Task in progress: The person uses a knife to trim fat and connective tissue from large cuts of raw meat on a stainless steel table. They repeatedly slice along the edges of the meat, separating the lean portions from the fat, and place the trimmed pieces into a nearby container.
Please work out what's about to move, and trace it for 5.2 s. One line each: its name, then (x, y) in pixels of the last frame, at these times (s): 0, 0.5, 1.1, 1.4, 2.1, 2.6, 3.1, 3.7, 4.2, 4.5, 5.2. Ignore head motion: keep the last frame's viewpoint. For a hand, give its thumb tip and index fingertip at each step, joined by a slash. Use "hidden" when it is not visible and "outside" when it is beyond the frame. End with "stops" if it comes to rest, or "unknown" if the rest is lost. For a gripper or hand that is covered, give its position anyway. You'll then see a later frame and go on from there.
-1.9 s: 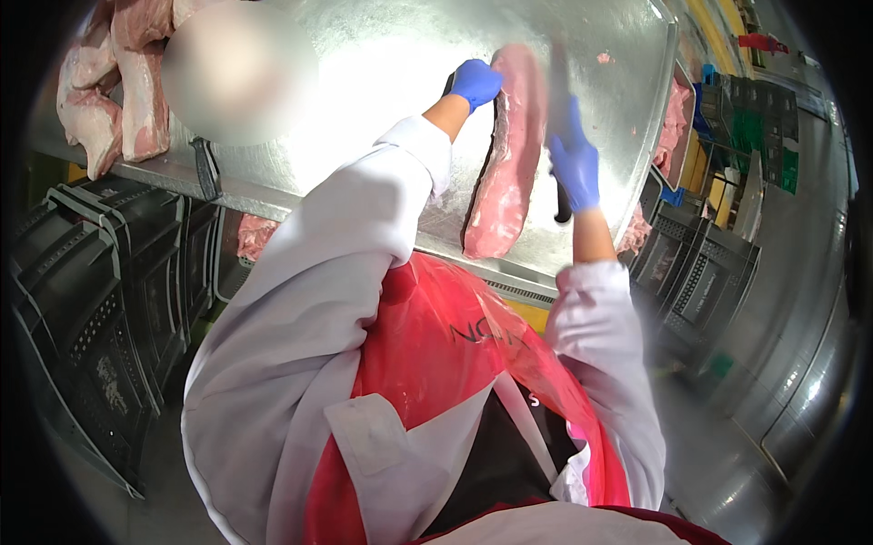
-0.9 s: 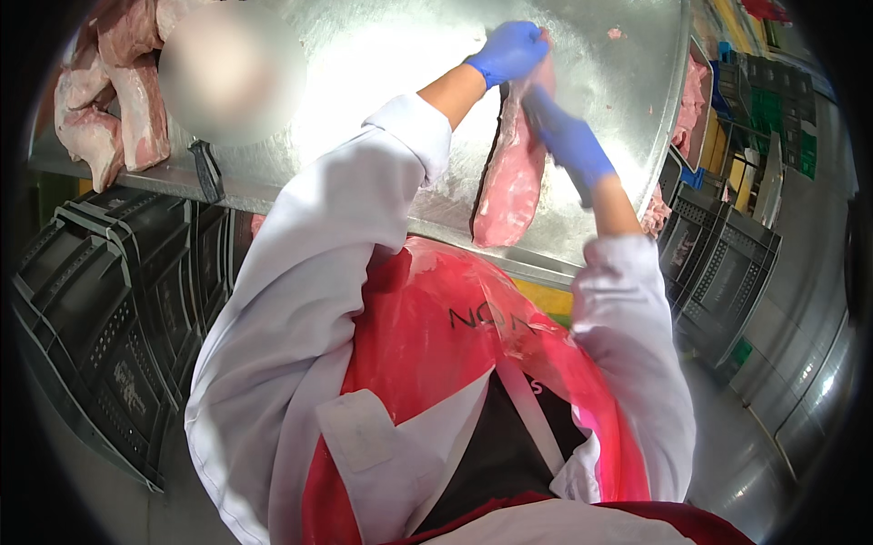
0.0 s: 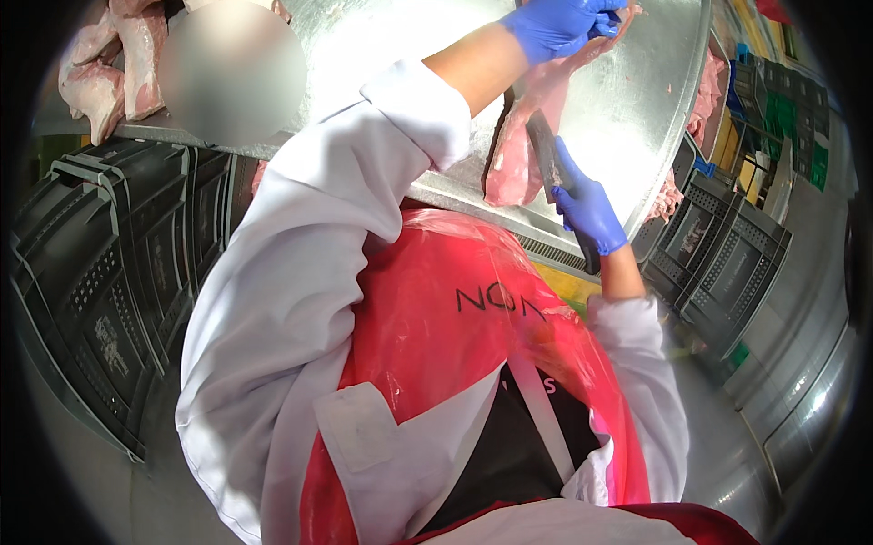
large black-handled knife: (554, 174) (536, 173) (557, 133) (546, 108) (508, 125) (603, 181) (619, 236) (642, 233) (615, 174) stops
lean trimmed pork loin: (527, 129) (530, 142) (530, 142) (498, 116) (395, 38) (590, 62) (511, 37) (785, 214) hidden hidden hidden
cut half of lean pork loin: hidden hidden hidden hidden (527, 31) (742, 95) hidden hidden hidden hidden hidden
thin strip of fat and sinew: (587, 54) (596, 104) (222, 207) (226, 182) hidden hidden hidden hidden hidden hidden hidden
left hand: (618, 2)/(618, 5) (674, 20)/(671, 19) (109, 320)/(96, 289) (202, 206)/(178, 210) (416, 28)/(378, 4) (750, 33)/(712, 1) (513, 39)/(486, 2) (749, 137)/(739, 95) (316, 34)/(305, 24) (264, 146)/(246, 133) (310, 157)/(289, 148)
right hand: (556, 188)/(558, 140) (535, 174)/(537, 129) (543, 148)/(568, 110) (539, 111)/(568, 73) (519, 149)/(516, 108) (587, 211)/(614, 182) (597, 255)/(624, 239) (620, 248)/(642, 232) (624, 173)/(648, 155) (681, 119)/(701, 114) (689, 87)/(709, 92)

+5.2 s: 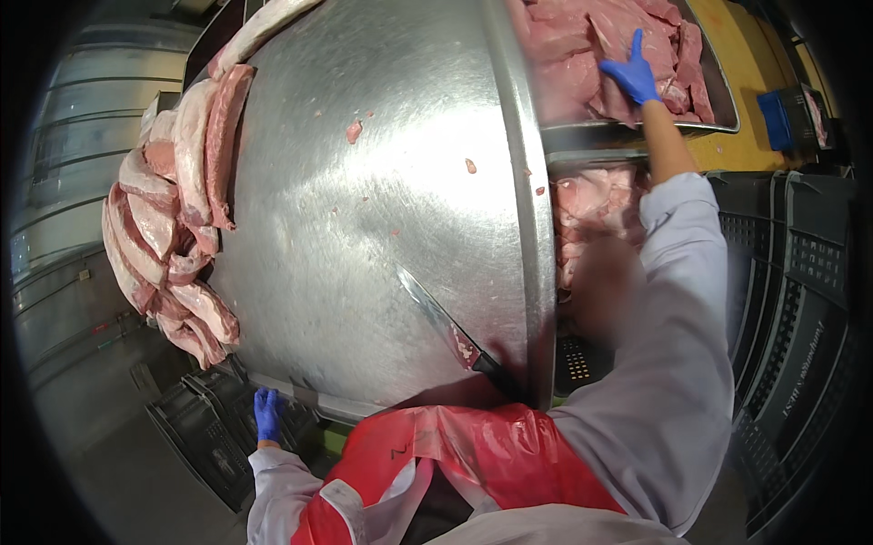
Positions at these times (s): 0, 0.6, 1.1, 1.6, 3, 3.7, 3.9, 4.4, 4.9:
large black-handled knife: (457, 338) (457, 338) (479, 323) (500, 321) (513, 317) (417, 259) (351, 219) (382, 195) (361, 241)
long pork loin with fat cap: (206, 311) (206, 311) (205, 305) (203, 303) (306, 297) (301, 290) (301, 290) (299, 302) (308, 305)
left hand: (273, 392)/(268, 386) (277, 379)/(268, 378) (225, 287)/(209, 309) (225, 289)/(206, 304) (309, 238)/(262, 218) (311, 219)/(267, 188) (309, 220)/(269, 187) (313, 221)/(274, 190) (315, 214)/(270, 186)
right hand: (599, 60)/(634, 29) (558, 275)/(557, 265) (535, 355)/(535, 331) (542, 347)/(546, 323) (513, 337)/(520, 322) (392, 260)/(407, 234) (315, 195)/(352, 153) (342, 164)/(351, 138) (339, 237)/(347, 204)

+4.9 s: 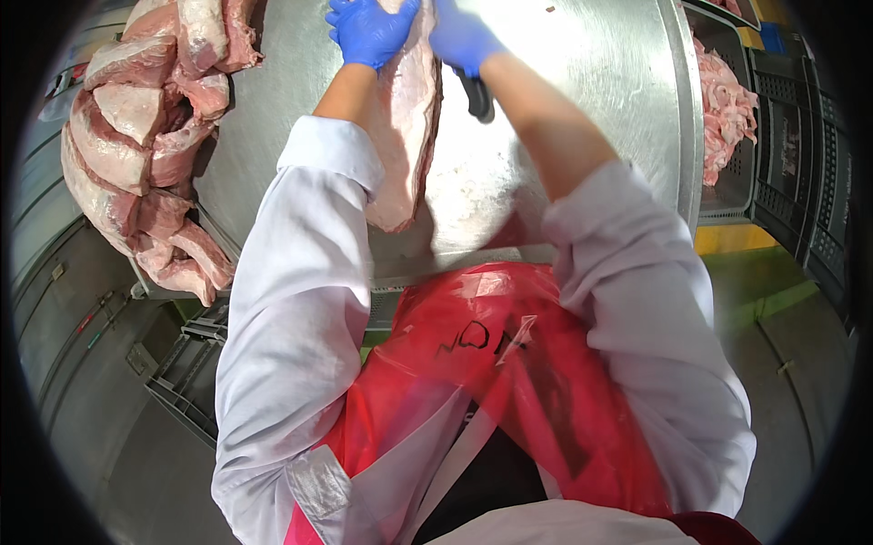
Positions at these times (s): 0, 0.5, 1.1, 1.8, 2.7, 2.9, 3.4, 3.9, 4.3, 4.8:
large black-handled knife: (457, 48) (455, 112) (520, 277) (645, 161) (363, 9) (474, 118) (417, 104) (375, 160) (393, 198) (445, 275)
long pork loin with fat cap: (406, 109) (399, 117) (432, 100) (372, 125) (383, 131) (385, 134) (377, 140) (374, 161) (367, 182) (363, 179)
long strip of meat trimming: hidden hidden hidden hidden (296, 103) (284, 133) (264, 165) (265, 243) (272, 295) (276, 440)
left hand: (414, 2)/outside (410, 96)/(360, 63) (433, 70)/(362, 38) (362, 48)/(311, 49) (262, 27)/(269, 24) (235, 75)/(233, 63) (189, 121)/(187, 116) (159, 222)/(143, 212) (128, 262)/(120, 263) (163, 462)/(164, 467)
right hand: (436, 36)/(440, 7) (439, 112)/(443, 59) (543, 310)/(532, 264) (647, 203)/(660, 144) (367, 16)/outside (515, 127)/(455, 83) (436, 100)/(386, 79) (384, 168)/(344, 138) (398, 205)/(354, 176) (452, 280)/(414, 245)

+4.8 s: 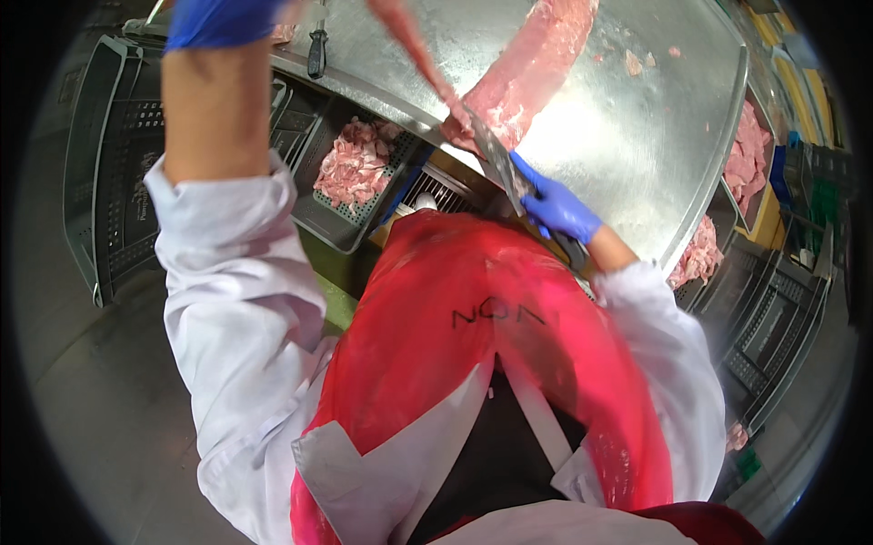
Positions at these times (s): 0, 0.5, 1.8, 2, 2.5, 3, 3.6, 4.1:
large black-handled knife: (507, 174) (522, 102) (624, 76) (617, 76) (601, 59) (611, 152) (588, 76) (580, 106)
long pork loin with fat cap: (527, 75) (527, 75) (527, 75) (579, 80) (582, 76) (587, 81) (585, 77) (594, 79)
long strip of meat trimming: (416, 52) (182, 157) hidden hidden hidden hidden hidden hidden
right hand: (515, 180)/(503, 137) (546, 126)/(530, 86) (610, 93)/(637, 80) (608, 92)/(629, 67) (598, 76)/(612, 44) (629, 183)/(613, 133) (596, 115)/(594, 67) (593, 138)/(584, 93)

